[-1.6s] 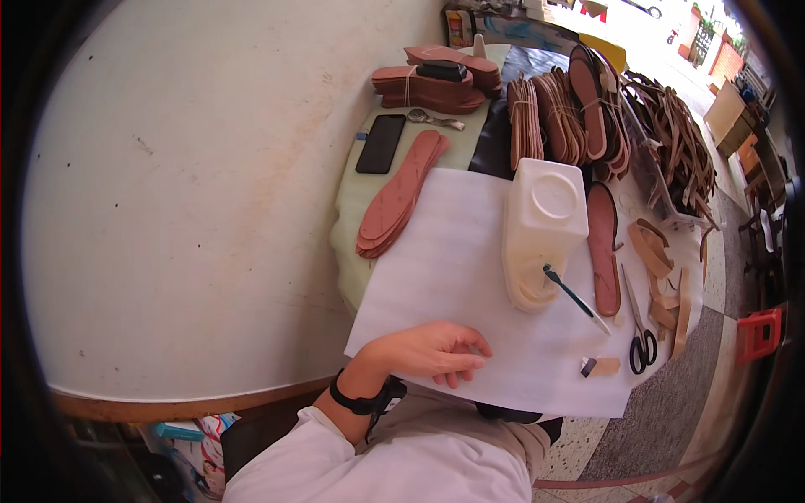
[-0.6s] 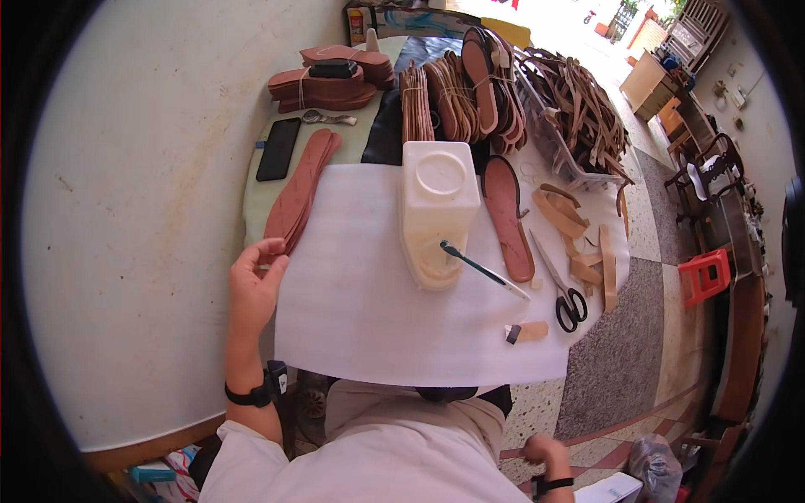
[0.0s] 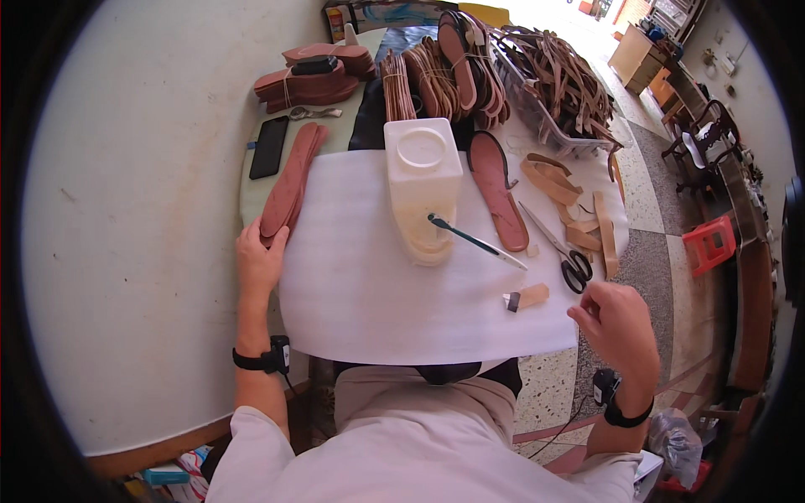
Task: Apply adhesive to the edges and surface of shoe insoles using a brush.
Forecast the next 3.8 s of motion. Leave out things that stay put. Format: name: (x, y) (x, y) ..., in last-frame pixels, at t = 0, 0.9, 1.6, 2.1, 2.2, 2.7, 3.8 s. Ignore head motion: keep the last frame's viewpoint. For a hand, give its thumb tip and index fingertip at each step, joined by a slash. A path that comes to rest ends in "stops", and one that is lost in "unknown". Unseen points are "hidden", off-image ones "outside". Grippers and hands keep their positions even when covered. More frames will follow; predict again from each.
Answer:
reddish-brown insole: (291, 180) (291, 180) (287, 184) (285, 178) (281, 181) (246, 186) (419, 311)
teal and white toothbrush: (477, 241) (483, 232) (479, 241) (466, 239) (462, 239) (470, 236) (544, 253)
left hand: (284, 229)/(260, 217) (296, 218)/(269, 209) (294, 218)/(267, 212) (272, 212)/(273, 219) (258, 209)/(267, 214) (224, 228)/(238, 224) (378, 319)/(389, 313)
right hand: (573, 311)/(588, 308) (533, 252)/(531, 242) (548, 267)/(541, 249) (523, 254)/(518, 242) (518, 253)/(512, 240) (524, 253)/(523, 247) (595, 294)/(587, 282)

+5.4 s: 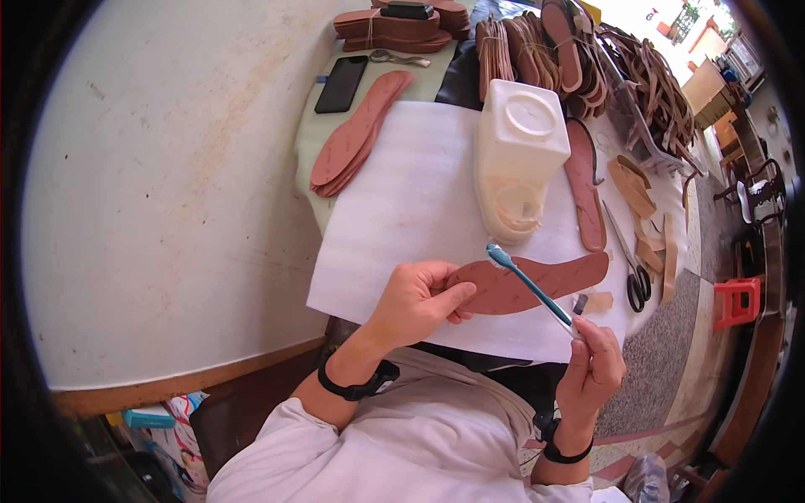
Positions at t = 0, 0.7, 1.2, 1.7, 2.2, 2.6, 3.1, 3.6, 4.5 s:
teal and white toothbrush: (536, 290) (563, 295) (580, 300) (601, 300) (633, 293) (643, 294) (641, 288) (639, 293) (633, 298)
left hand: (472, 285)/(476, 283) (468, 285)/(474, 283) (464, 285)/(471, 283) (459, 285)/(468, 281) (456, 284)/(465, 281) (449, 279)/(460, 278) (442, 270)/(455, 269) stops
right hand: (578, 337)/(580, 320) (602, 342)/(602, 328) (615, 349)/(616, 334) (633, 348)/(635, 334) (654, 342)/(658, 328) (658, 343)/(662, 331) (646, 347)/(652, 334) (639, 351)/(644, 338) (636, 356)/(641, 342)

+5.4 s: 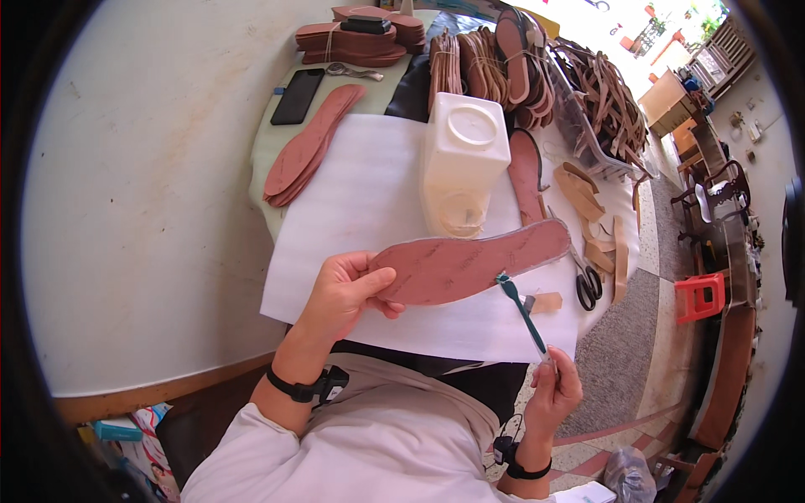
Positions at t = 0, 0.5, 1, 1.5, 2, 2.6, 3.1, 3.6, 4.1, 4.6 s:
reddish-brown insole: (468, 265) (469, 262) (469, 265) (471, 270) (472, 274) (418, 277) (331, 259) (355, 229) (408, 294) (419, 318)
teal and white toothbrush: (526, 318) (498, 328) (548, 307) (581, 303) (593, 289) (610, 292) (593, 277) (597, 283) (587, 262) (498, 302)
left hand: (390, 270)/(400, 270) (394, 268)/(402, 272) (394, 269)/(404, 271) (393, 269)/(404, 271) (395, 278)/(404, 276) (343, 280)/(351, 267) (317, 252)/(318, 231) (391, 287)/(363, 241) (382, 342)/(384, 285) (393, 349)/(407, 290)
right hand: (546, 364)/(549, 349) (528, 370)/(528, 356) (567, 360)/(570, 345) (592, 354)/(597, 340) (606, 340)/(610, 325) (617, 349)/(623, 332) (610, 335)/(614, 318) (612, 340)/(617, 323) (610, 330)/(612, 309) (547, 340)/(547, 326)

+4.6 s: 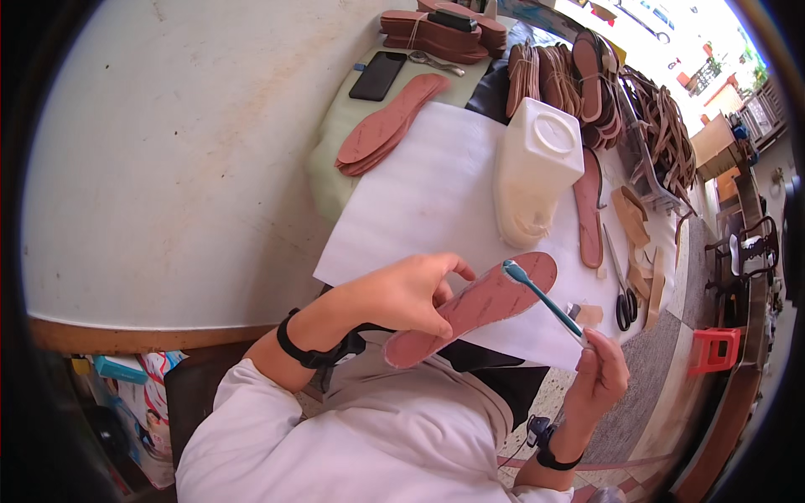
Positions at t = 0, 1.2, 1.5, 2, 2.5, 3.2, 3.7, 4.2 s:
teal and white toothbrush: (548, 303) (543, 300) (566, 296) (595, 264) (568, 234) (582, 250) (576, 254) (573, 292)
left hand: (446, 332)/(467, 278) (444, 328)/(465, 284) (444, 326)/(467, 281) (437, 332)/(462, 296) stops
right hand: (588, 347)/(589, 333) (582, 340)/(584, 325) (601, 340)/(602, 326) (630, 313)/(631, 301) (605, 269)/(606, 257) (620, 291)/(615, 285) (613, 292)/(607, 289) (614, 335)/(613, 324)

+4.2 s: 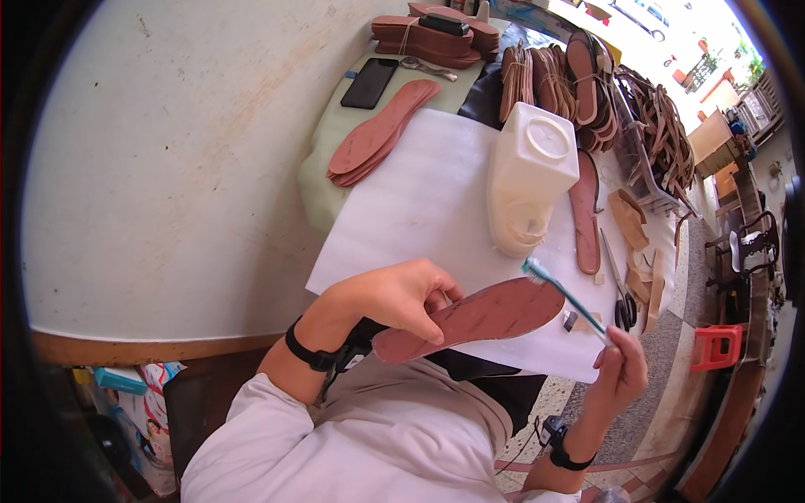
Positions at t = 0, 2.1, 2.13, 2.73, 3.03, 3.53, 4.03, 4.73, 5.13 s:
teal and white toothbrush: (570, 299) (530, 316) (531, 315) (575, 306) (583, 309) (583, 319) (602, 300) (568, 245) (569, 257)
left hand: (436, 338)/(456, 311) (435, 339)/(457, 305) (435, 339)/(457, 306) (434, 340)/(457, 301) (433, 338)/(456, 296) (437, 333)/(458, 291) (425, 340)/(455, 307) (428, 344)/(459, 312) (427, 343)/(459, 313)
right hand: (612, 343)/(610, 331) (578, 354)/(580, 342) (576, 353)/(578, 342) (610, 353)/(611, 340) (616, 356)/(616, 344) (606, 366)/(608, 355) (630, 356)/(629, 346) (607, 280)/(606, 270) (609, 297)/(602, 290)

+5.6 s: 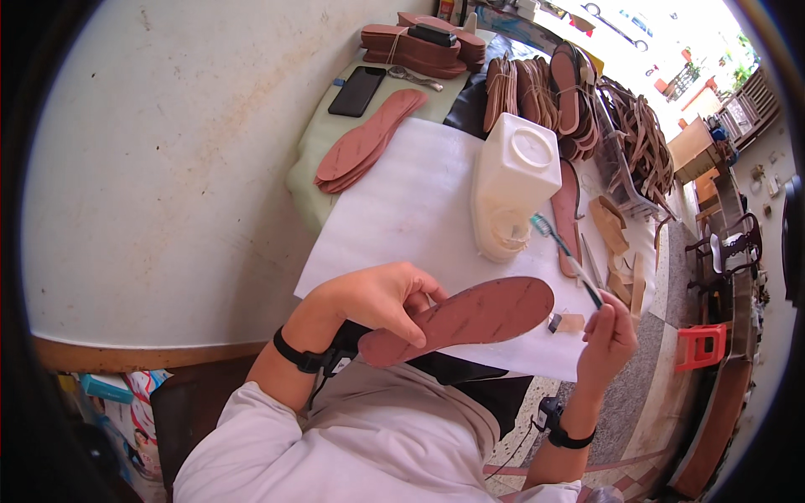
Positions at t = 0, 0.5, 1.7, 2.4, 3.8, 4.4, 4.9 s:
reddish-brown insole: (459, 319) (457, 306) (456, 300) (456, 306) (456, 318) stops
teal and white toothbrush: (570, 259) (558, 346) (557, 337) (573, 328) (510, 321) (521, 316) (553, 315)
right hand: (606, 304)/(600, 295) (592, 383)/(591, 371) (589, 374)/(586, 364) (599, 371)/(598, 359) (549, 364)/(553, 353) (559, 359)/(561, 347) (582, 361)/(584, 351)

